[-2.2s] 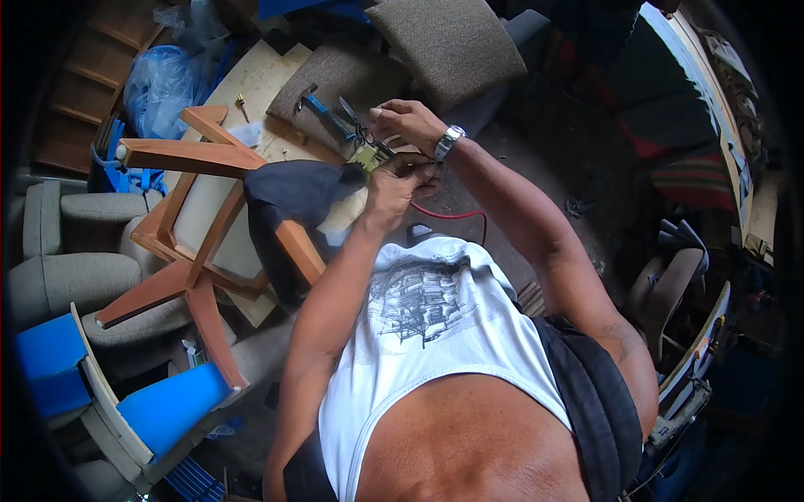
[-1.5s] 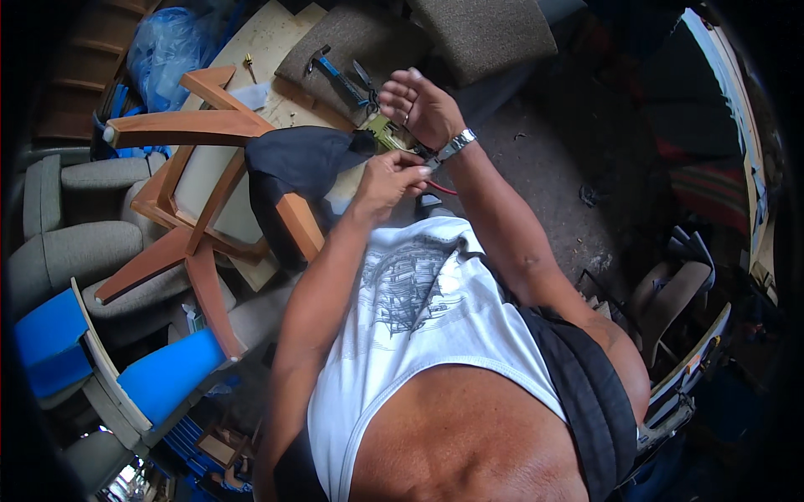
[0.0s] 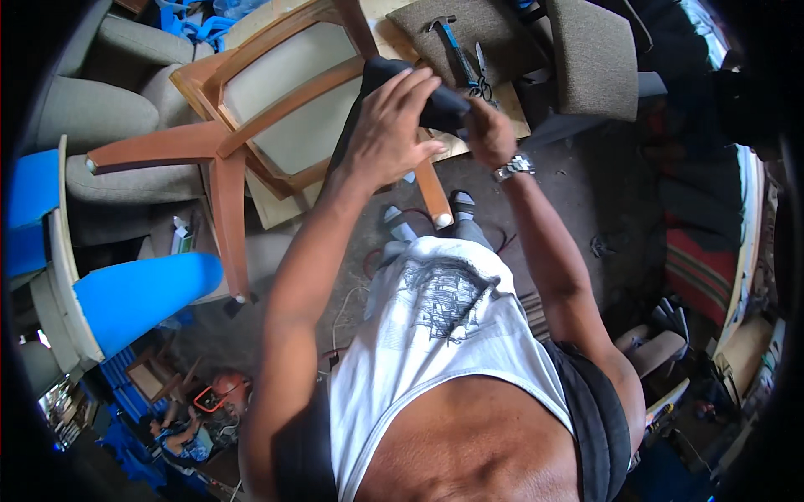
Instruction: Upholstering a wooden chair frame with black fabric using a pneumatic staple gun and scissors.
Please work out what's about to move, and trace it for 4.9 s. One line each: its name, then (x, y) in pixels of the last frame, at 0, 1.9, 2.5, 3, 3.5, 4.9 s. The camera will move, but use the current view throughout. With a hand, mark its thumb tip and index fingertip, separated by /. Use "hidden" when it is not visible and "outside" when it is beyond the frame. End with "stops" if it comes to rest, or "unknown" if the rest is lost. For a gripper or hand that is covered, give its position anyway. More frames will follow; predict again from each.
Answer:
black fabric sheet: (400, 100) (288, 237) (351, 185) (357, 157) (364, 162) (330, 143)
left hand: (442, 141)/(437, 82) (133, 318)/(125, 309) (268, 163)/(272, 162) (303, 148)/(280, 136) (297, 137)/(295, 126) (259, 114)/(263, 117)
right hand: (466, 118)/(458, 100) (484, 12)/outside (367, 116)/(373, 113) (404, 121)/(411, 106) (392, 129)/(401, 117) (372, 67)/(375, 63)

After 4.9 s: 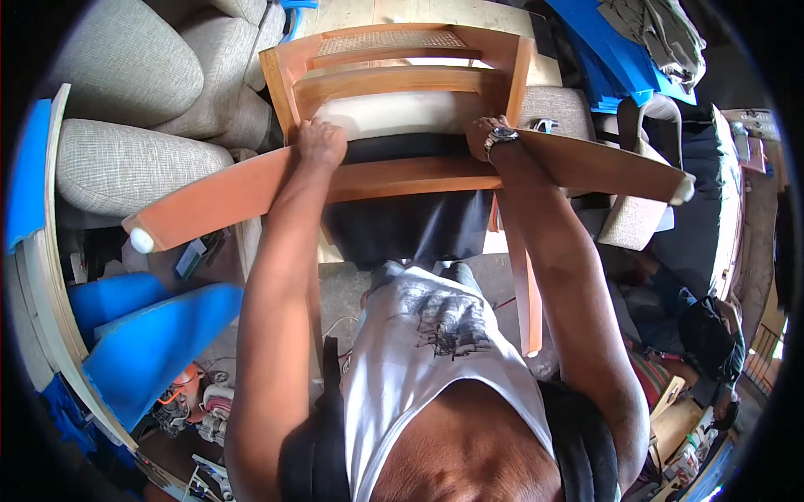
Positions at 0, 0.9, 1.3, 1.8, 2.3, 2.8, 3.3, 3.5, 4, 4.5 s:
black fabric sheet: (408, 205) (405, 155) (406, 148) (414, 149) (414, 148) (413, 143) (415, 133) stops
left hand: (335, 137)/(335, 140) (300, 83)/(294, 68) (463, 89)/(471, 67) (476, 82)/(479, 73) (484, 99)/(484, 89) (483, 96)/(479, 92) (483, 86)/(480, 89) (479, 85)/(478, 91) (472, 84)/(479, 78) (477, 90)/(477, 87)
right hand: (473, 140)/(471, 133) (486, 81)/(487, 83) (489, 90)/(490, 88) (500, 95)/(508, 85) (501, 97)/(521, 90) (489, 110)/(508, 91) (470, 111)/(493, 100) (473, 101)/(499, 95) (477, 97)/(475, 97) (480, 114)/(484, 111)

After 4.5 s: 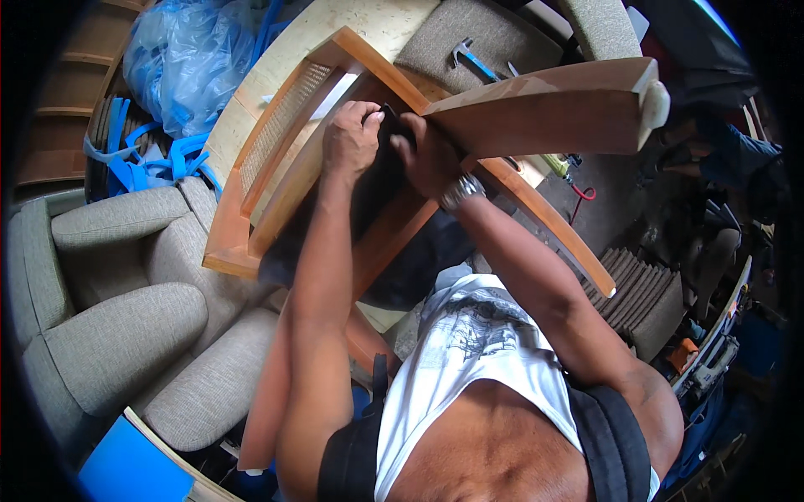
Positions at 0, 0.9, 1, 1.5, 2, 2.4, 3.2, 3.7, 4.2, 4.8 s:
black fabric sheet: (371, 207) (409, 235) (408, 231) (403, 221) (385, 208) (367, 207) (362, 215) (366, 213) (361, 214) (364, 207)
green pneumatic staple gun with red hose: (557, 164) (536, 139) (541, 139) (618, 171) (608, 269) (417, 140) (410, 131) (412, 126) (410, 122) (420, 148)
left hand: (380, 113)/(378, 108) (377, 116)/(371, 114) (384, 114)/(378, 112) (383, 112)/(379, 108) (385, 100)/(357, 91) (388, 104)/(356, 106) (381, 104)/(351, 106) (382, 105)/(355, 111) (378, 107)/(354, 108) (376, 113)/(352, 104)
right hand: (402, 137)/(403, 128) (532, 155)/(543, 145) (538, 155)/(550, 147) (610, 180)/(613, 180) (588, 306)/(590, 279) (399, 153)/(397, 172) (392, 133)/(384, 153) (395, 120)/(385, 144) (395, 119)/(384, 139) (400, 155)/(397, 169)

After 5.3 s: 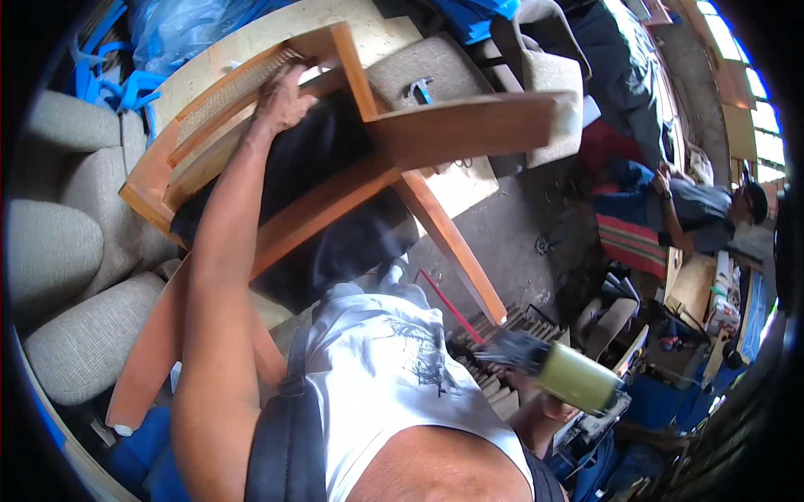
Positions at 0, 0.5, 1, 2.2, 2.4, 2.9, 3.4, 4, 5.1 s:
black fabric sheet: (308, 188) (308, 188) (326, 237) (302, 233) (295, 234) (296, 230) (293, 225) (285, 230) (286, 221)
green pneumatic staple gun with red hose: (568, 376) (476, 195) (454, 181) (465, 195) stops
left hand: (307, 92)/(301, 72) (582, 391)/(592, 378) (198, 248)/(169, 237) (165, 255)/(162, 252) (157, 255)/(155, 252) (163, 256)/(150, 247) (155, 240)/(141, 247) (157, 248)/(144, 255) (166, 253)/(165, 251)
right hand: (538, 395)/(542, 372) (475, 224)/(478, 205) (448, 204)/(462, 180) (313, 151)/(309, 136) (275, 168)/(266, 145) (213, 221)/(195, 205) (198, 208)/(194, 195) (186, 232)/(183, 216) (177, 236)/(182, 220)

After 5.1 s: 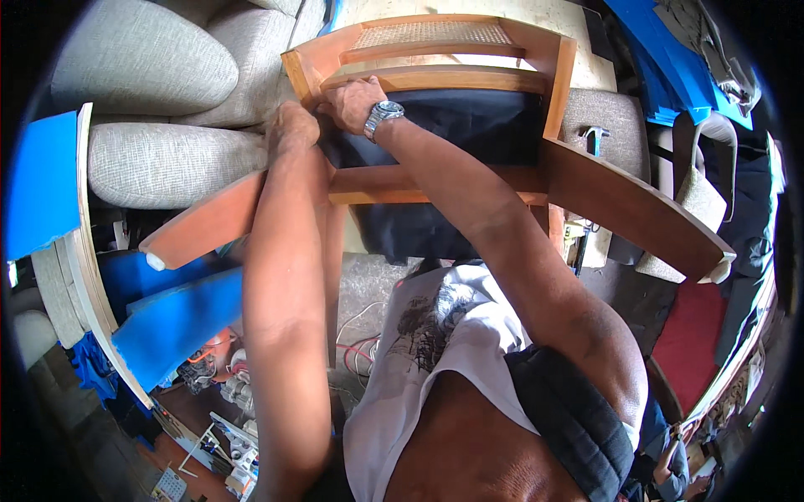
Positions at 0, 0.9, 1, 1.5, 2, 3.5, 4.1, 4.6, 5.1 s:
left hand: (303, 118)/(301, 116) (302, 117)/(299, 114) (303, 118)/(300, 116) (317, 117)/(319, 109) (320, 114)/(304, 103) (357, 121)/(357, 119) (357, 122)/(352, 118) (360, 120)/(360, 120) (349, 117)/(350, 120)
right hand: (323, 111)/(334, 102) (337, 114)/(344, 101) (333, 114)/(340, 104) (338, 118)/(337, 111) (348, 118)/(343, 113) (356, 113)/(360, 108) (357, 112)/(355, 107) (370, 110)/(367, 101) (403, 122)/(386, 108)

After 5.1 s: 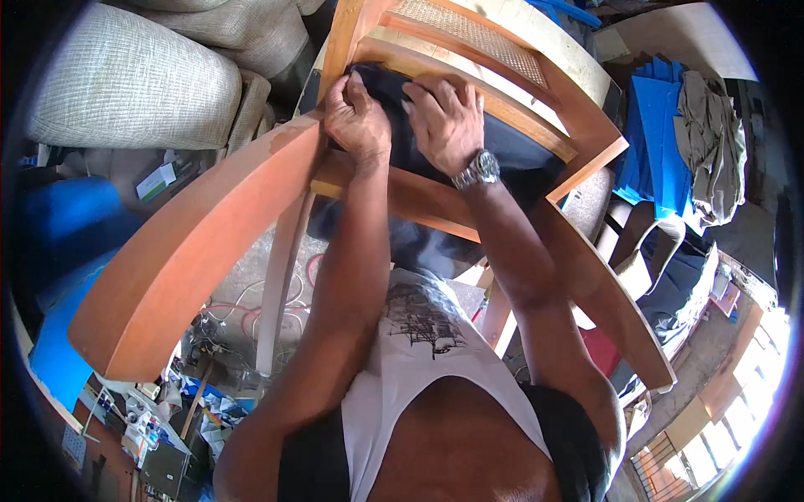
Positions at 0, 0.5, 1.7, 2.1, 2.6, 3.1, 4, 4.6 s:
black fabric sheet: (421, 182) (421, 175) (424, 177) (429, 175) (429, 175) (414, 171) (413, 162) (425, 162)
left hand: (354, 78)/(351, 80) (365, 80)/(358, 80) (355, 79)/(351, 78) (354, 77)/(345, 74) (349, 83)/(308, 71) (258, 250)/(271, 246) (341, 67)/(327, 67) (344, 59)/(327, 61)
right hand: (419, 112)/(408, 89) (380, 86)/(385, 66) (381, 97)/(358, 69) (376, 102)/(350, 70) (375, 94)/(351, 68) (387, 84)/(360, 60) (382, 80)/(355, 55) (518, 337)/(510, 337)

